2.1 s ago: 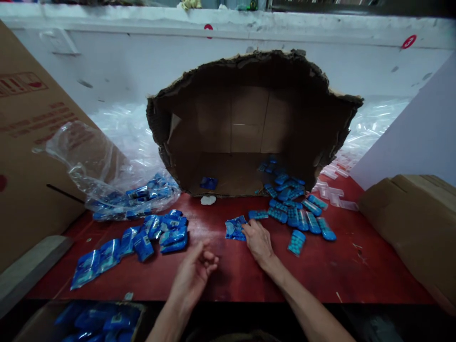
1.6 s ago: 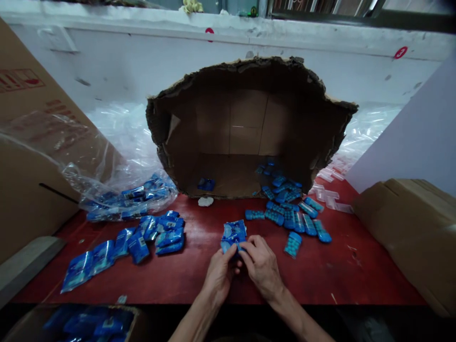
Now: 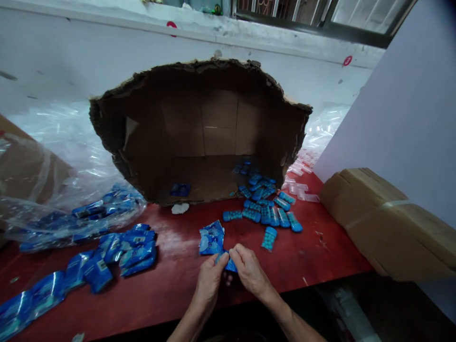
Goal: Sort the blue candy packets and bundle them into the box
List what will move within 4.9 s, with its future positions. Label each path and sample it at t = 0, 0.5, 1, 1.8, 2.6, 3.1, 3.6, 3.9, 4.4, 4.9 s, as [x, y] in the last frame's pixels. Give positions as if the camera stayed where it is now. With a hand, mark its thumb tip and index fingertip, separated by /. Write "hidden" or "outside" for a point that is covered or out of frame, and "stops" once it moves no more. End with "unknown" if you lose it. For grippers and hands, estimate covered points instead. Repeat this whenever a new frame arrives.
blue printed wrapper sleeve: [228, 262] [222, 264] [226, 266] [219, 264] [220, 262] [221, 263] [224, 256] [219, 250] [219, 251] [220, 257]
teal candy container: [269, 238] [262, 244] [257, 246] [249, 248] [240, 261] [238, 264] [231, 257] hidden hidden hidden
left hand: [229, 254]/[230, 265] [219, 256]/[220, 269] [223, 260]/[226, 265] [210, 256]/[209, 271] [212, 257]/[216, 265] [211, 257]/[217, 261] [217, 254]/[222, 250] [219, 249]/[223, 245] [223, 259]/[230, 255] [223, 257]/[230, 252]
right hand: [232, 250]/[233, 264] [265, 248]/[258, 238] [229, 255]/[226, 241] [250, 256]/[243, 242] [237, 272]/[232, 253] [234, 277]/[230, 257] [227, 267]/[224, 245] [229, 258]/[224, 234] [229, 282]/[219, 238] [229, 277]/[224, 234]

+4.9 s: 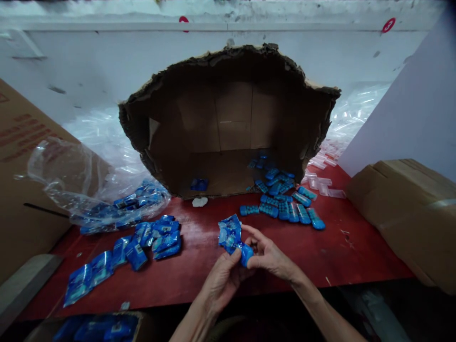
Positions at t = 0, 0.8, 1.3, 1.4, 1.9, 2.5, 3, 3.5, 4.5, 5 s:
blue printed wrapper sleeve: [239, 250] [237, 251] [236, 254] [236, 254] [235, 255] [181, 210] stops
blue printed wrapper sleeve: hidden hidden hidden hidden hidden [232, 227] [233, 242] [237, 239] [235, 240] [234, 245]
teal candy container: [249, 210] [249, 210] [249, 210] [249, 210] [249, 210] [249, 210] [249, 210] [249, 210] [255, 230] [254, 236]
left hand: [242, 250]/[248, 245] [241, 250]/[248, 245] [240, 260]/[246, 253] [241, 258]/[248, 254] [241, 258]/[248, 252] [200, 233]/[203, 231] [235, 240]/[236, 242] [239, 237]/[242, 238] [232, 242]/[235, 249] [232, 244]/[237, 250]
right hand: [248, 269]/[242, 227] [247, 272]/[242, 229] [245, 284]/[238, 231] [245, 283]/[238, 230] [243, 279]/[235, 236] [235, 235]/[234, 237] [238, 236]/[237, 231] [241, 229]/[243, 240] [262, 228]/[259, 216] [260, 244]/[261, 226]

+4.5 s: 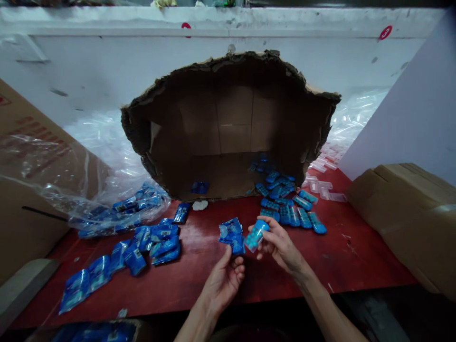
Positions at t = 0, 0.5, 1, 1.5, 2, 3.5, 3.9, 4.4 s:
blue printed wrapper sleeve: [236, 245] [235, 250] [234, 250] [235, 251] [245, 256] [189, 235] stops
blue printed wrapper sleeve: hidden hidden hidden hidden hidden [233, 231] [232, 241] [235, 247]
teal candy container: [256, 235] [255, 241] [255, 248] [255, 252] [252, 255] hidden hidden hidden
left hand: [233, 247]/[236, 254] [233, 249]/[238, 255] [233, 248]/[237, 254] [233, 248]/[237, 256] [242, 253]/[247, 255] [176, 242]/[188, 235] [233, 247]/[234, 247] [239, 245]/[238, 249]
right hand: [264, 232]/[260, 220] [262, 249]/[263, 230] [260, 259]/[264, 240] [261, 264]/[266, 245] [251, 268]/[255, 251] [237, 231]/[234, 229] [240, 239]/[235, 241] [240, 240]/[239, 248]

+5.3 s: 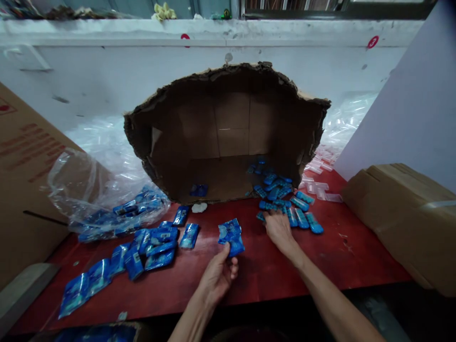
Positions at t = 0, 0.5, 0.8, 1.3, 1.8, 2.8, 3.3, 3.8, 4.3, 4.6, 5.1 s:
blue printed wrapper sleeve: [235, 247] [235, 247] [233, 249] [238, 250] [242, 251] [238, 256] [240, 262] [238, 264] [238, 262] [237, 260] [183, 221]
teal candy container: [265, 218] [258, 237] [253, 248] [251, 252] [249, 252] hidden hidden hidden hidden hidden hidden
left hand: [231, 243]/[232, 252] [229, 246]/[233, 255] [229, 246]/[232, 256] [233, 246]/[238, 250] [238, 247]/[243, 248] [239, 253]/[249, 256] [242, 258]/[250, 252] [242, 266]/[247, 258] [245, 265]/[250, 261] [238, 256]/[249, 261] [202, 243]/[208, 239]
right hand: [263, 222]/[261, 218] [258, 244]/[255, 233] [254, 256]/[248, 245] [249, 260]/[244, 248] [251, 254]/[247, 228] [248, 262]/[243, 231] [246, 284]/[242, 234] [247, 291]/[241, 235] [246, 281]/[239, 240] [248, 267]/[240, 242] [234, 231]/[232, 230]

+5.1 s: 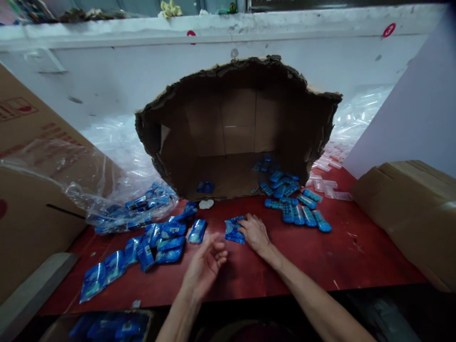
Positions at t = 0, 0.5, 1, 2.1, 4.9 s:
blue printed wrapper sleeve: [237, 228] [236, 236] [243, 242] [239, 230] [241, 242]
left hand: [209, 239]/[214, 235] [238, 237]/[239, 240] [241, 240]/[241, 247] [241, 226]/[242, 226] [236, 238]/[238, 242]
right hand: [240, 228]/[238, 226] [244, 238]/[240, 231] [244, 224]/[244, 232] [252, 229]/[246, 230] [238, 194]/[233, 193]

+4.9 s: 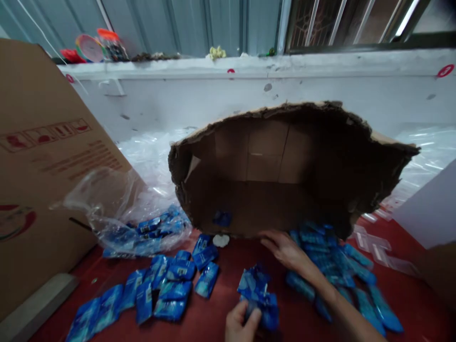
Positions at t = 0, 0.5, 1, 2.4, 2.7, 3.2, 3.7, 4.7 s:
blue printed wrapper sleeve: [262, 310] [259, 306] [267, 324] [266, 321] [267, 328] [267, 331] [266, 331] outside
teal candy container: [301, 286] [301, 286] [301, 286] [292, 322] [292, 326] [290, 335] outside outside
left hand: [257, 303]/[259, 308] [260, 301]/[261, 308] [267, 314]/[269, 321] [256, 320]/[262, 334] [256, 323]/[262, 335] [257, 323]/[258, 334] [257, 325]/[261, 323] outside
right hand: [264, 240]/[257, 235] [264, 302]/[266, 313] [270, 325]/[266, 322] [303, 326]/[296, 297] [301, 341]/[298, 301] outside/[300, 323] outside/[296, 339] outside/[285, 315]

